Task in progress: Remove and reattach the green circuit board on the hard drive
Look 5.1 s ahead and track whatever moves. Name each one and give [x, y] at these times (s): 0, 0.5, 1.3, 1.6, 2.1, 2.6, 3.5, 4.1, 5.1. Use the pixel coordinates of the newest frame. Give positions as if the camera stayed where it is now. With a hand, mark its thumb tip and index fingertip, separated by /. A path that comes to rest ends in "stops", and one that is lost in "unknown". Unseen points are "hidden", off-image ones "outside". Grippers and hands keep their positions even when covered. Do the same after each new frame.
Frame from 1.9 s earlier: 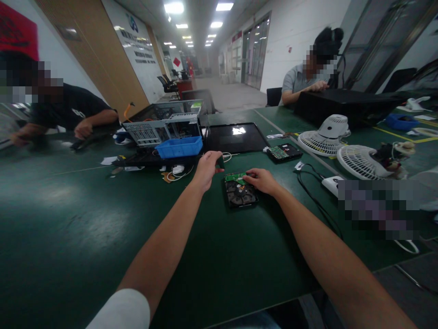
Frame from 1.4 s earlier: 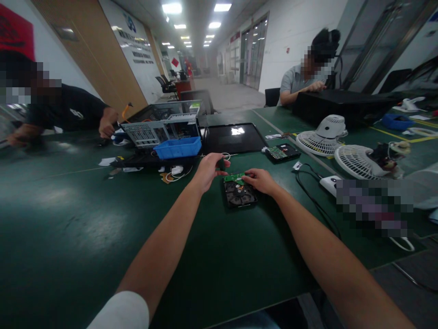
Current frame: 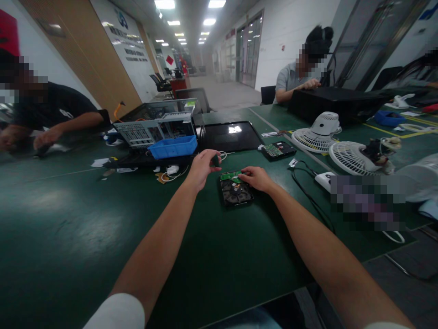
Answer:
dark green-handled screwdriver: [216, 164] [215, 164] [217, 166] [217, 163] [217, 163] [210, 180] [202, 180] hidden hidden
left hand: [217, 152]/[219, 154] [216, 153]/[220, 155] [222, 152]/[221, 155] [223, 158]/[220, 154] [222, 157]/[221, 152] [218, 164]/[216, 171] [213, 164]/[212, 169] [185, 182]/[181, 179] [182, 187]/[180, 185]

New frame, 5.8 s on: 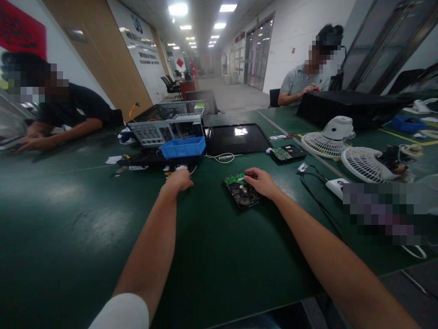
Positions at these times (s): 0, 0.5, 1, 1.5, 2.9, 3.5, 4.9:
black hard drive with green circuit board: [242, 191] [240, 193] [241, 200] stops
dark green-handled screwdriver: hidden [203, 173] [224, 179] [224, 179] [226, 168] stops
left hand: [192, 185]/[189, 181] [208, 176]/[204, 177] [229, 182]/[228, 182] [230, 181]/[229, 181] [228, 163]/[227, 155] [227, 163]/[226, 155] [229, 162]/[236, 156]
right hand: [245, 177]/[244, 173] [241, 178]/[242, 174] [236, 187]/[236, 182] [237, 185]/[236, 182] [239, 184]/[239, 181] [238, 185]/[239, 181] [236, 185]/[236, 184]

